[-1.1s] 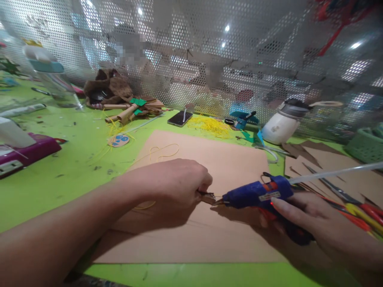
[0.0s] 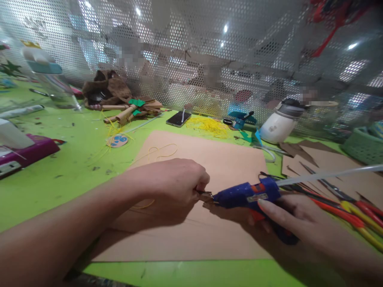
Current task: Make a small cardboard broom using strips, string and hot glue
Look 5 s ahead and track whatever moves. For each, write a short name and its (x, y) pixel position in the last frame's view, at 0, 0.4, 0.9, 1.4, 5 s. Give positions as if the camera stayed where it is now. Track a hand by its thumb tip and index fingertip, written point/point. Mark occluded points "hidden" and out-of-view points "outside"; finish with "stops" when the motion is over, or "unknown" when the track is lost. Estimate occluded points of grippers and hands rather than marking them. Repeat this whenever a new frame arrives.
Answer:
blue hot glue gun: (254, 195) (262, 190) (266, 183) (263, 183) hidden
left hand: (200, 196)/(195, 199) (200, 196)/(194, 198) (198, 195)/(195, 199) (198, 195)/(197, 199) (201, 205)/(201, 215)
right hand: (255, 207)/(264, 230) (262, 199)/(266, 222) (266, 193)/(271, 221) (266, 189)/(268, 216) unknown

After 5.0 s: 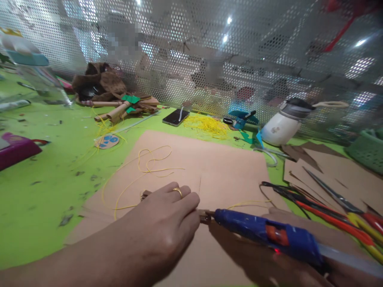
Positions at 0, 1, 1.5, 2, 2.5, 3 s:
blue hot glue gun: hidden hidden (294, 202) outside (240, 149) (252, 153)
left hand: (193, 221)/(194, 231) (182, 221)/(190, 233) (189, 216)/(191, 229) (193, 216)/(190, 228) stops

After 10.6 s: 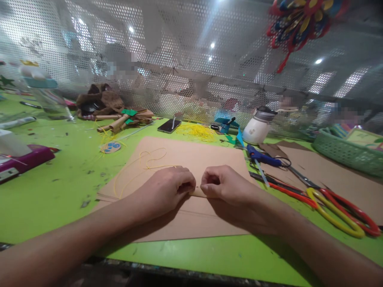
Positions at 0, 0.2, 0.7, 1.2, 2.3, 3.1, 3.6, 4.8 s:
left hand: (190, 188)/(192, 195) (190, 189)/(191, 198) (193, 191)/(192, 200) (193, 191)/(191, 200) (195, 192)/(194, 200) (195, 191)/(195, 197) (198, 195)/(200, 199) (197, 193)/(202, 198)
right hand: (209, 190)/(205, 191) (208, 191)/(205, 193) (204, 194)/(204, 197) (209, 201)/(207, 200) (205, 195)/(205, 196) (206, 195)/(201, 197) (206, 197)/(202, 196) (213, 195)/(203, 180)

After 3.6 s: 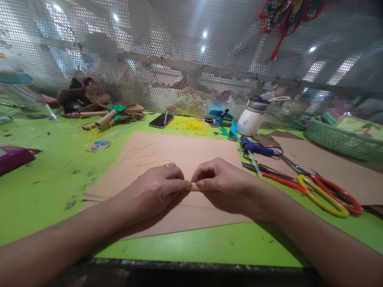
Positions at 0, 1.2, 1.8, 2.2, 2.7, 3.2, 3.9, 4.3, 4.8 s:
right hand: (197, 190)/(194, 190) (204, 188)/(195, 174) (205, 185)/(195, 176) (228, 186)/(221, 187) (229, 189)/(239, 194) (216, 193)/(209, 185) (220, 186)/(218, 194) (222, 184)/(220, 192) (206, 193)/(203, 195)

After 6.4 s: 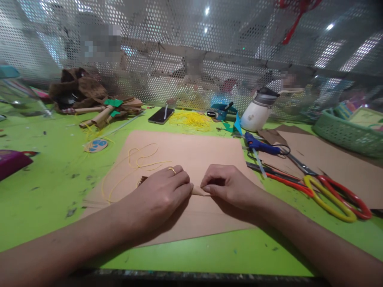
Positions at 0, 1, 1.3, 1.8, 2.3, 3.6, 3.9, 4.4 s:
bundle of cardboard strips tied with yellow string: (143, 181) hidden hidden hidden (146, 175) (148, 172) stops
left hand: (183, 195)/(189, 199) (191, 182)/(192, 191) (191, 181)/(193, 188) (190, 180)/(191, 187) (188, 188)/(189, 193) (188, 182)/(189, 190) (188, 182)/(188, 190) (192, 180)/(189, 188)
right hand: (206, 188)/(204, 193) (207, 187)/(203, 190) (208, 184)/(202, 189) (209, 182)/(202, 188) (207, 181)/(203, 189) (233, 177)/(227, 182) (232, 178)/(230, 187) (224, 181)/(230, 192)

